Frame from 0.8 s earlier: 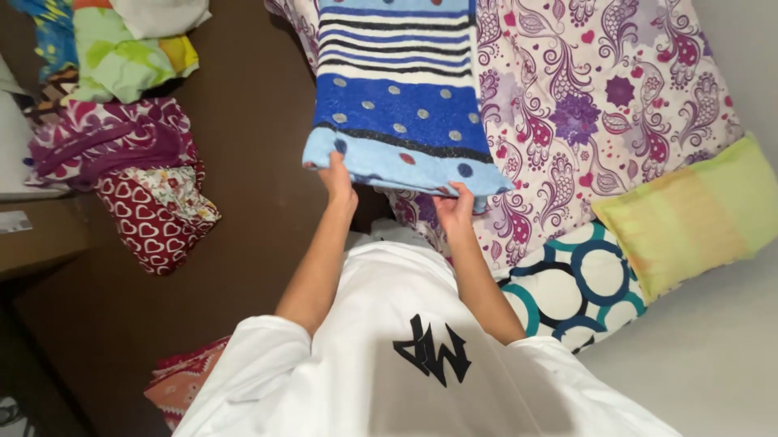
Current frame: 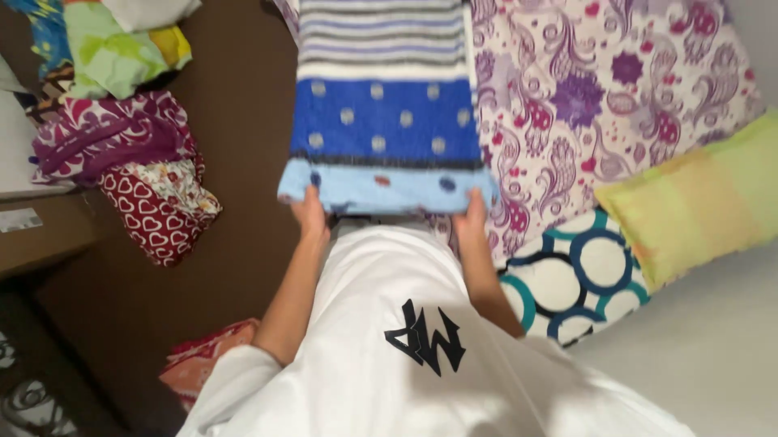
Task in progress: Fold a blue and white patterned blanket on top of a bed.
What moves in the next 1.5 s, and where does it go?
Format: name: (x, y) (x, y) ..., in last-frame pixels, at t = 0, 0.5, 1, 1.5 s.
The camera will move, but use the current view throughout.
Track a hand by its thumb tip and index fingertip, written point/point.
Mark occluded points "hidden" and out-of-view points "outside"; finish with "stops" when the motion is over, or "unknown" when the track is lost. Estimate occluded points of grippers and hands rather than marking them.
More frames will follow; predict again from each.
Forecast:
blue and white patterned blanket: (387, 85) (388, 56) outside outside
left hand: (313, 183)/(307, 175) (296, 94)/(298, 89) outside/(295, 3) outside
right hand: (470, 188)/(471, 176) (494, 92)/(492, 84) (501, 17)/(496, 15) outside

